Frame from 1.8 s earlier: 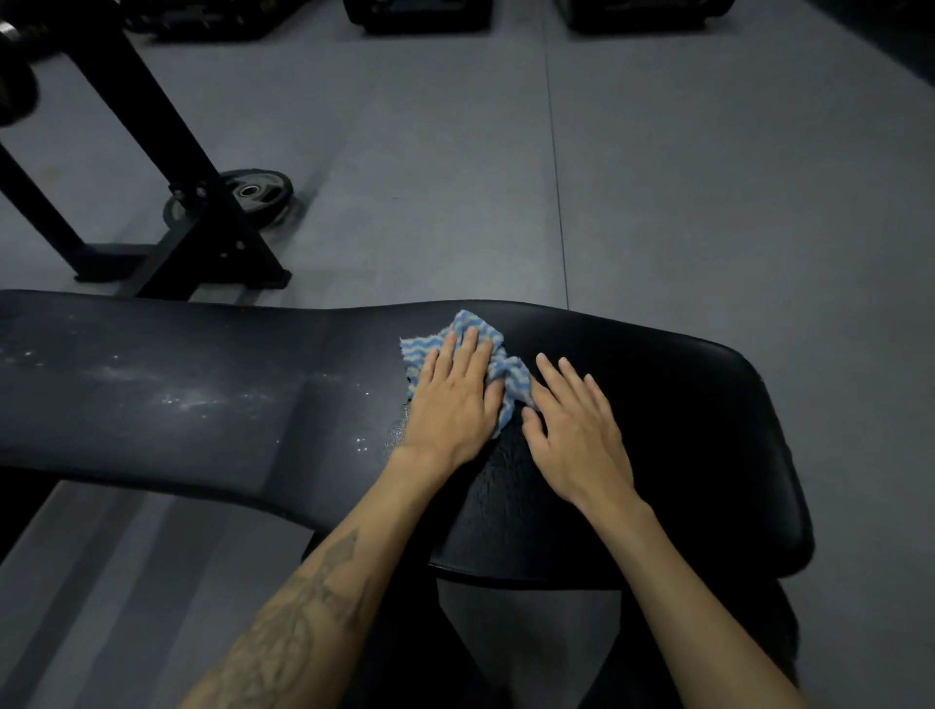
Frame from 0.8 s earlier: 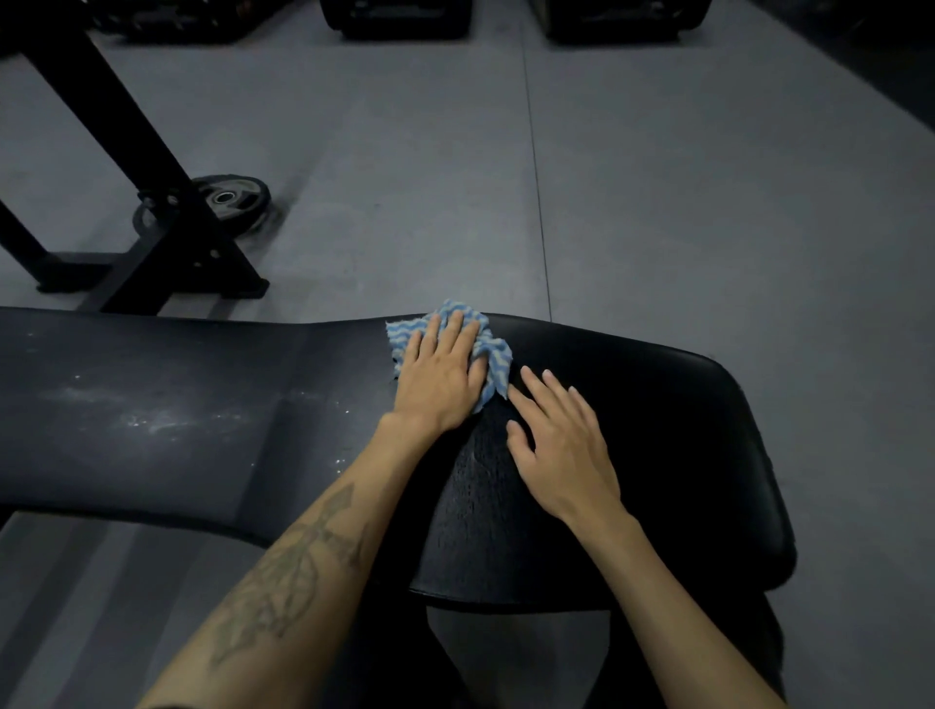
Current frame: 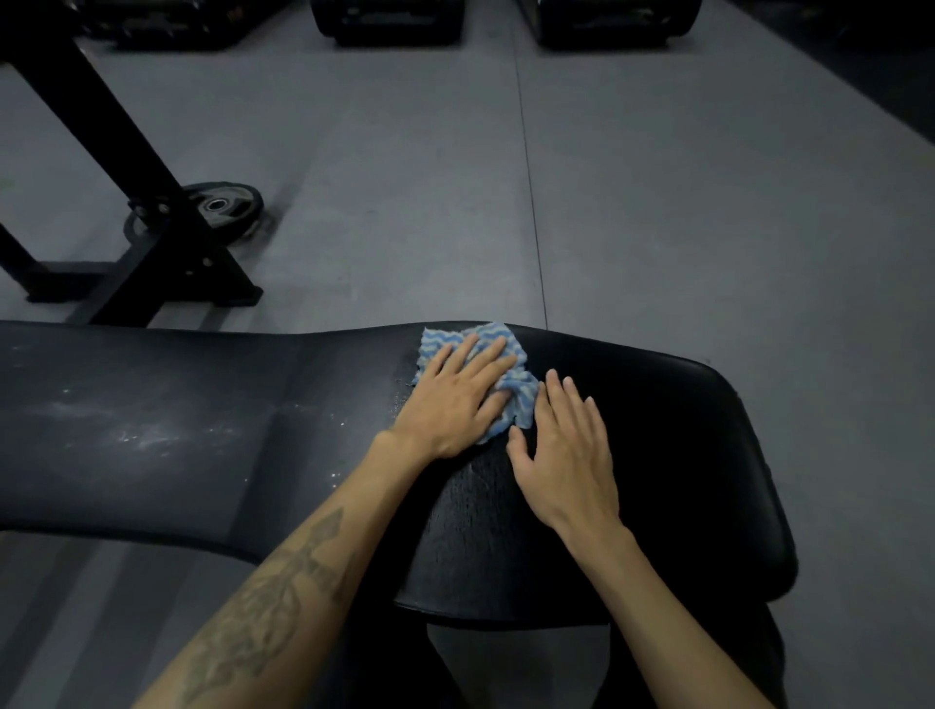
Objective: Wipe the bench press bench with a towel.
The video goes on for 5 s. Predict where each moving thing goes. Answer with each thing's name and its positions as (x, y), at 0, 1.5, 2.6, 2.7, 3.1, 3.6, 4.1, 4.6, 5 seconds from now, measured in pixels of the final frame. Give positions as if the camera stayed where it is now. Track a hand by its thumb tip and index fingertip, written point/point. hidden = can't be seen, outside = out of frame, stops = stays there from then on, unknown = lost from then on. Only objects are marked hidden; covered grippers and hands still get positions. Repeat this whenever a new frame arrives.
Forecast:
blue and white wavy-striped towel: (473, 380) (453, 374) (392, 382) (374, 368) (382, 391) (370, 406) (355, 416) (353, 427) (335, 421)
left hand: (506, 391)/(510, 354) (479, 380)/(477, 342) (415, 391)/(421, 351) (392, 375)/(397, 334) (403, 407)/(407, 358) (394, 428)/(404, 376) (380, 439)/(387, 384) (383, 450)/(384, 396) (367, 433)/(363, 385)
right hand: (519, 428)/(545, 383) (515, 428)/(539, 386) (444, 440)/(483, 389) (445, 444)/(482, 391) (446, 443)/(482, 392) (447, 444)/(477, 392) (429, 463)/(453, 404) (405, 467)/(444, 403) (401, 469)/(444, 402)

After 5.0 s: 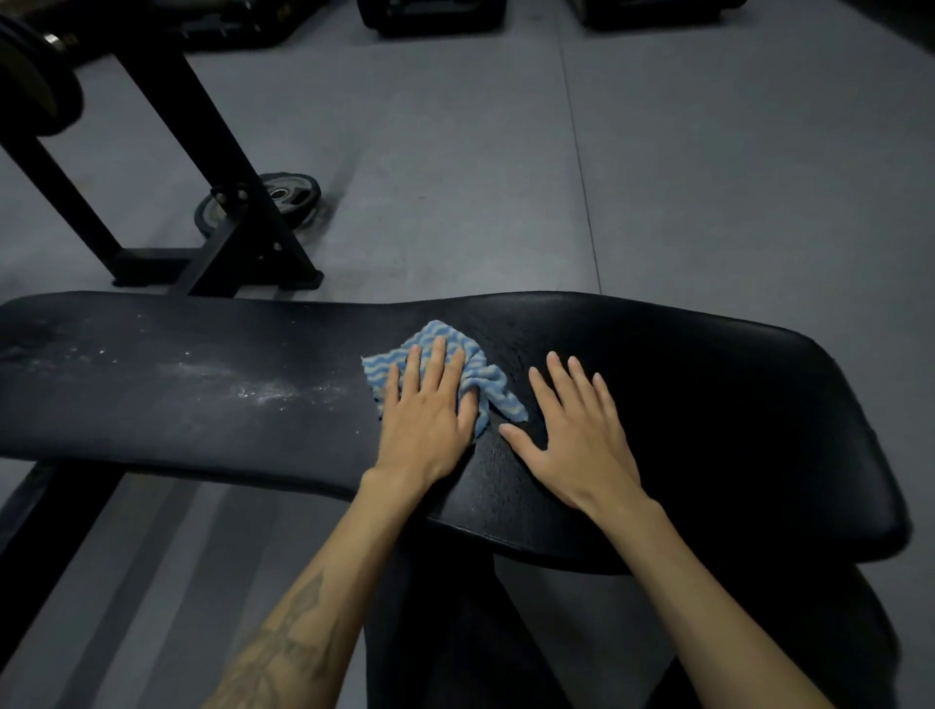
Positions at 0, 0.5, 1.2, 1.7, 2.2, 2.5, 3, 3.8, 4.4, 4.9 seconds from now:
blue and white wavy-striped towel: (435, 380) (430, 392) (459, 440) (466, 439) (447, 423) (442, 424) (444, 427) (346, 433) (318, 411) (314, 410)
left hand: (470, 390)/(457, 349) (469, 407)/(456, 365) (492, 469)/(491, 420) (491, 467)/(496, 413) (471, 444)/(471, 395) (465, 444)/(464, 393) (463, 453)/(468, 402) (361, 458)/(380, 411) (358, 433)/(363, 387) (350, 433)/(354, 386)
right hand: (506, 423)/(537, 364) (514, 412)/(532, 366) (523, 411)/(532, 372) (522, 409)/(533, 373) (501, 402)/(508, 371) (491, 410)/(497, 376) (498, 415)/(496, 374) (401, 423)/(423, 386) (398, 419)/(414, 383) (398, 419)/(416, 380)

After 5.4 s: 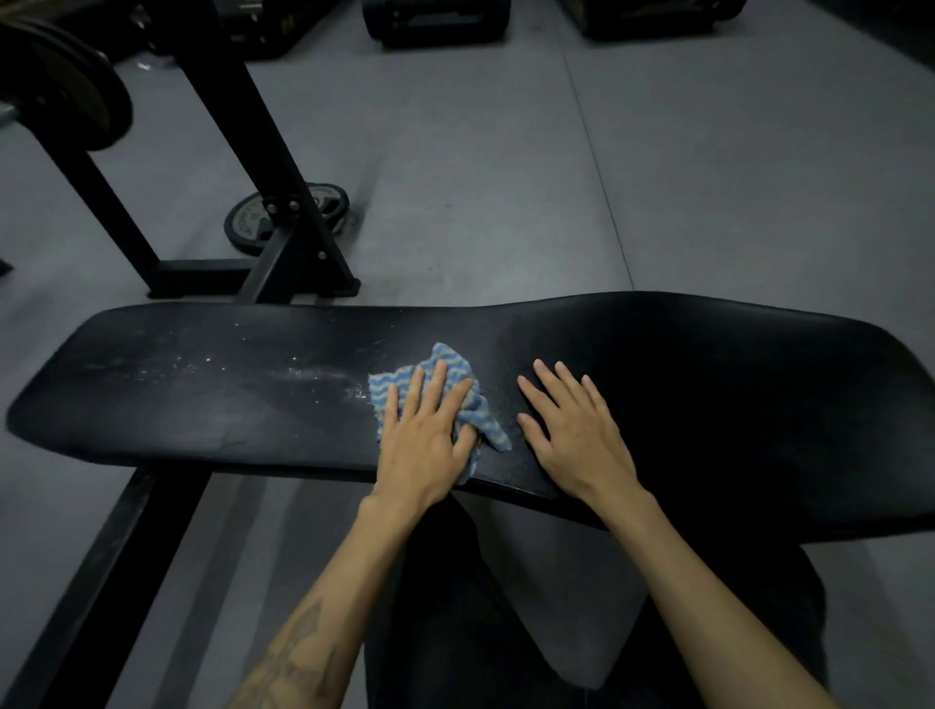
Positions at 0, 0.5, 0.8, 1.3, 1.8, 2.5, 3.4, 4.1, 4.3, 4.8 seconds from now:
blue and white wavy-striped towel: (434, 406) (426, 404) (462, 420) (455, 412) (447, 393) (465, 383) (465, 359) (479, 344) (480, 343) (472, 360)
left hand: (470, 422)/(467, 376) (458, 417)/(454, 374) (491, 444)/(499, 397) (479, 432)/(489, 387) (472, 407)/(475, 366) (501, 398)/(499, 357) (502, 368)/(497, 334) (505, 349)/(503, 312) (513, 343)/(508, 310) (497, 374)/(499, 335)

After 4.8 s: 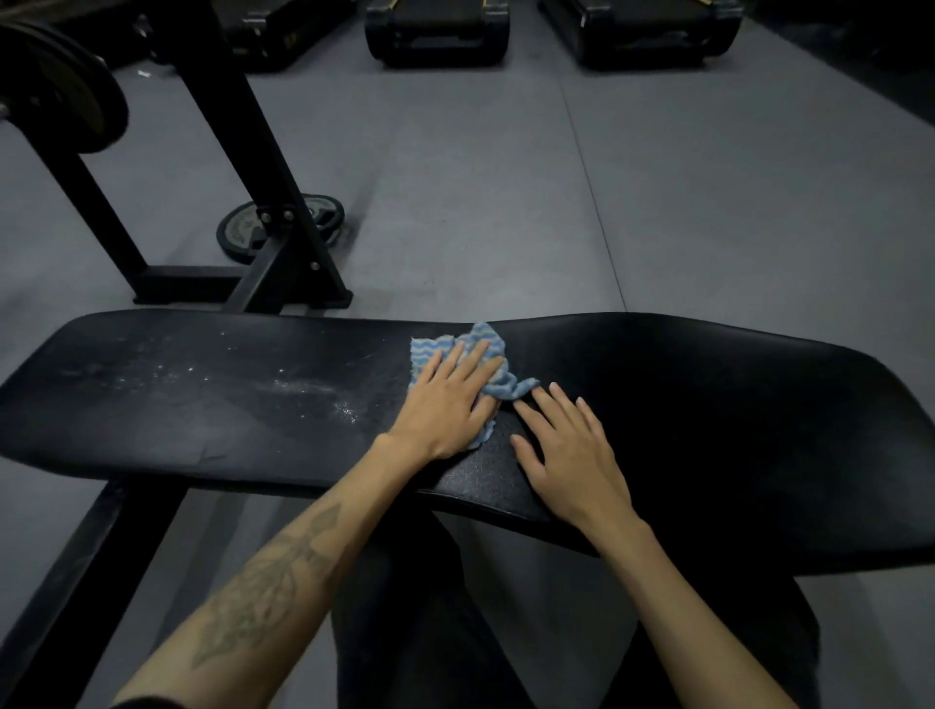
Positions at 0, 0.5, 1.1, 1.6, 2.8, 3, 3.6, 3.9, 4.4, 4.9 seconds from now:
blue and white wavy-striped towel: (465, 377) (445, 387) (422, 395) (417, 427) (336, 428) (353, 434) (360, 425) (324, 414) (331, 392) (353, 386)
left hand: (490, 393)/(493, 353) (469, 402)/(468, 359) (454, 404)/(445, 366) (444, 449)/(445, 401) (364, 439)/(359, 398) (386, 459)/(391, 413) (382, 453)/(397, 408) (359, 427)/(352, 388) (369, 402)/(367, 364) (389, 398)/(389, 360)
right hand: (517, 437)/(521, 404) (518, 435)/(521, 403) (517, 436)/(520, 402) (494, 423)/(496, 389) (455, 421)/(463, 381) (414, 415)/(423, 377) (416, 417)/(426, 381) stops

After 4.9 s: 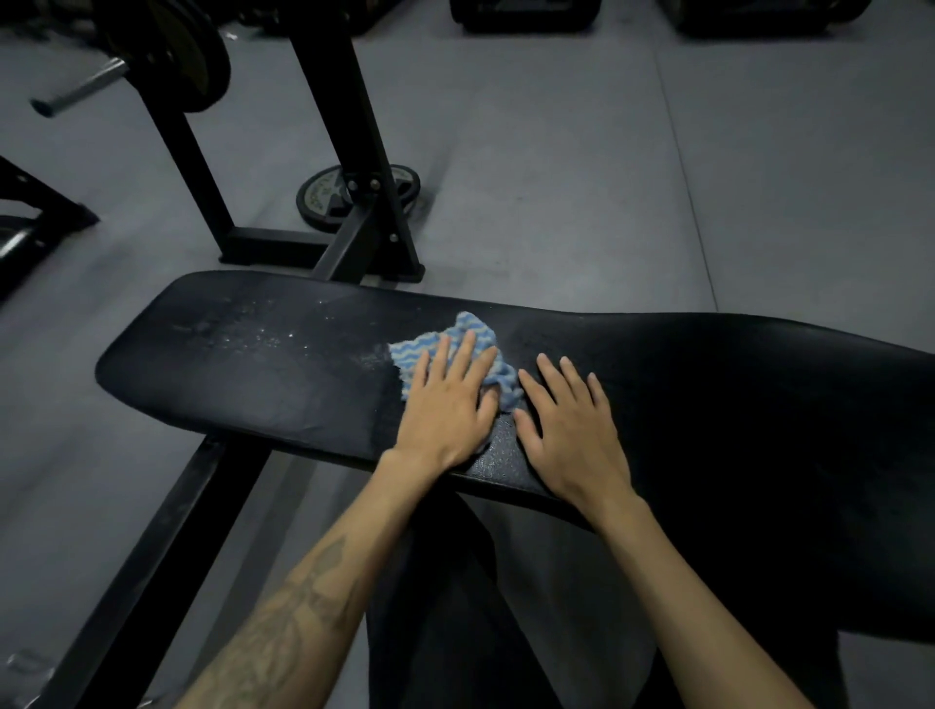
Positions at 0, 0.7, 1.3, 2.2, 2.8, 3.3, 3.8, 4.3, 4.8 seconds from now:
blue and white wavy-striped towel: (454, 370) (466, 361) (463, 328) (467, 322) (477, 351) (465, 354) (446, 327) (431, 331) (407, 349)
left hand: (494, 387)/(489, 346) (490, 371)/(494, 333) (498, 335)/(489, 303) (498, 325)/(492, 294) (513, 367)/(507, 328) (499, 366)/(488, 335) (467, 338)/(474, 304) (440, 350)/(461, 319) (426, 367)/(455, 333)
right hand: (522, 412)/(529, 376) (520, 410)/(529, 375) (521, 409)/(530, 373) (525, 409)/(530, 377) (525, 409)/(533, 375) (511, 358)/(516, 316) (488, 356)/(511, 322) (472, 368)/(496, 332) (474, 365)/(496, 330)

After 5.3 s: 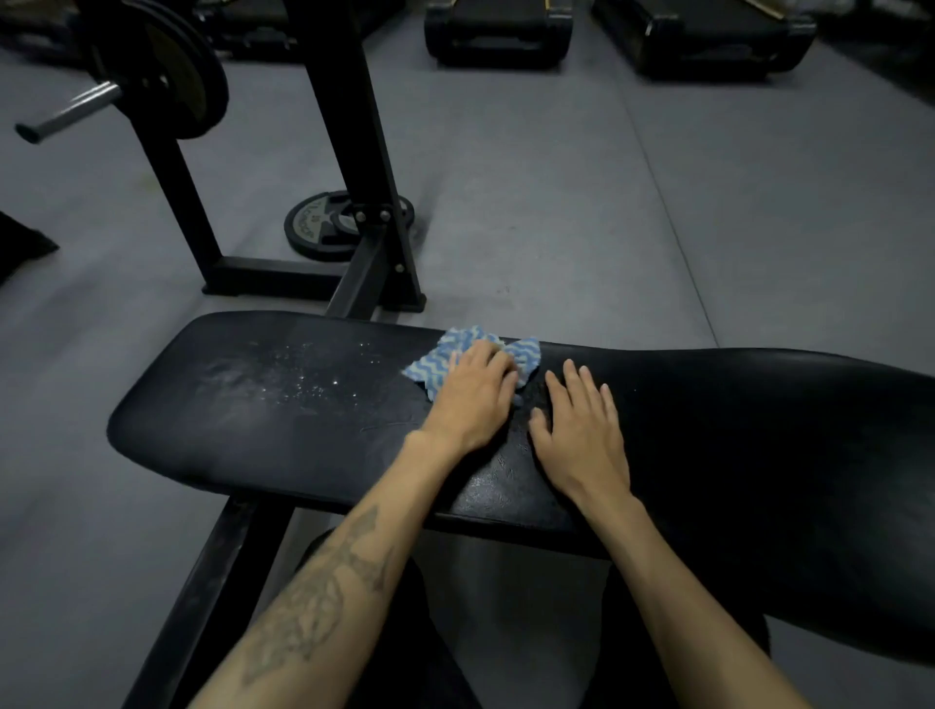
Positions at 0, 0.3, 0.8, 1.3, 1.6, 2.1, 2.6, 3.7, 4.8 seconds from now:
blue and white wavy-striped towel: (472, 364) (462, 363) (469, 356) (483, 356) (464, 364) (467, 377) (479, 398) (459, 432) (392, 441)
left hand: (514, 372)/(507, 381) (493, 391)/(500, 359) (504, 387)/(485, 353) (509, 375)/(502, 339) (490, 391)/(474, 359) (497, 412)/(481, 381) (496, 443)/(495, 412) (483, 448)/(458, 452) (406, 460)/(403, 450)
right hand: (539, 411)/(553, 376) (538, 408)/(555, 373) (538, 409)/(553, 373) (537, 409)/(554, 374) (537, 408)/(553, 372) (532, 411)/(550, 375) (529, 412)/(547, 373) (529, 409)/(548, 371) (482, 403)/(496, 366)

